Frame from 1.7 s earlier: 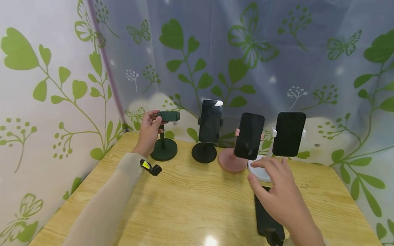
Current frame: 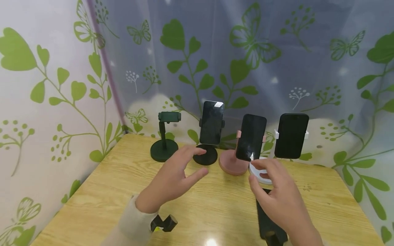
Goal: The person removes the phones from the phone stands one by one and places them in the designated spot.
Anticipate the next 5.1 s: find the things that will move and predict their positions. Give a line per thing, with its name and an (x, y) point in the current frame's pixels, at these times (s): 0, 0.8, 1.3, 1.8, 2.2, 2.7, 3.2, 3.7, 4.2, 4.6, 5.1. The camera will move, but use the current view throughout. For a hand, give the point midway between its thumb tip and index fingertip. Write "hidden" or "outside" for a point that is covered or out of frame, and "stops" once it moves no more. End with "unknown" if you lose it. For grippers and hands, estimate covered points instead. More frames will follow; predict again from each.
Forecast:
black phone stand with round base: (207, 148) (207, 148) (207, 148) (207, 148) (208, 148) (208, 149) (208, 151) (202, 158) (204, 179) (210, 198) (209, 209)
black phone with silver edge: (212, 123) (212, 123) (212, 123) (212, 123) (211, 123) (211, 123) (208, 126) (200, 130) (207, 144) (218, 161) (223, 176)
left hand: (207, 159) (206, 165) (202, 149) (195, 119) (202, 119) (203, 121) (201, 123) (191, 128) (198, 138) (208, 151) (214, 167)
right hand: (246, 167) (242, 168) (241, 169) (245, 170) (248, 171) (243, 174) (243, 173) (243, 173) (246, 171) (243, 173) (240, 176)

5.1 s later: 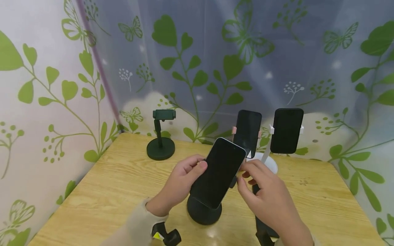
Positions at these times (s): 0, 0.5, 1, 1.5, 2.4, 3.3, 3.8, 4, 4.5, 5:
black phone stand with round base: (205, 206) (212, 214) (211, 215) (211, 215) (205, 206) (204, 208) stops
black phone with silver edge: (218, 172) (212, 182) (210, 182) (209, 182) (222, 182) (218, 178) stops
left hand: (209, 164) (201, 169) (196, 163) (198, 169) (204, 178) (202, 174) stops
right hand: (235, 172) (233, 175) (227, 179) (223, 189) (232, 176) (227, 169) (229, 175) (228, 170) stops

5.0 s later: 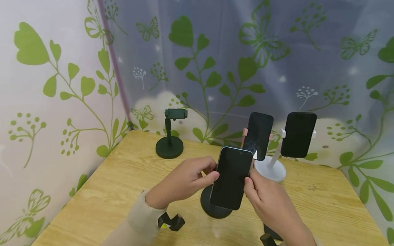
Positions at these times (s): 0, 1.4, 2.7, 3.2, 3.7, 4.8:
right hand: (240, 172) (244, 169) (221, 153) (219, 152) (221, 157) (223, 157)

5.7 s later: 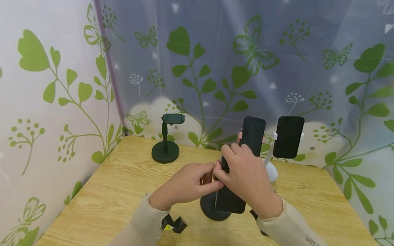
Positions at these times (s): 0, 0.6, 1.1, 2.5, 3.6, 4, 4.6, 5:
black phone with silver edge: (232, 183) (232, 183) (232, 184) (233, 184) (232, 187) (233, 191) stops
right hand: (223, 160) (224, 160) (223, 161) (223, 161) (221, 166) (222, 168) stops

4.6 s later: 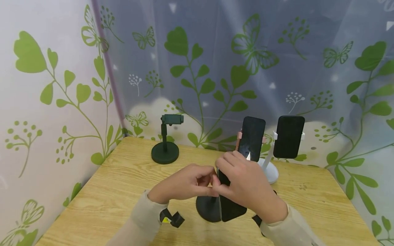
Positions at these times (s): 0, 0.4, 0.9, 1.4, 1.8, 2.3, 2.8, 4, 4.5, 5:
black phone stand with round base: (211, 203) (211, 203) (214, 197) (217, 195) stops
black phone with silver edge: (233, 193) (230, 194) (235, 195) (244, 200) (244, 201) (244, 204) (242, 205) (241, 207) (251, 202) (283, 197)
right hand: (218, 171) (220, 171) (228, 171) (243, 175) (242, 177) (242, 180) (239, 180) (238, 183) (249, 179) (281, 179)

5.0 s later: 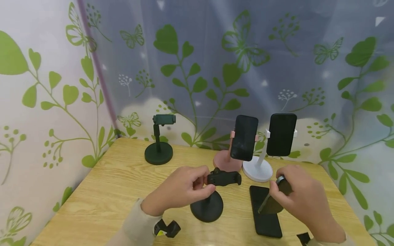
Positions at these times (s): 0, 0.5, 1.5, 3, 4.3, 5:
black phone with silver edge: (275, 196) (297, 206) (300, 216) (292, 216) stops
right hand: (273, 178) (291, 187) (289, 193) (272, 190) stops

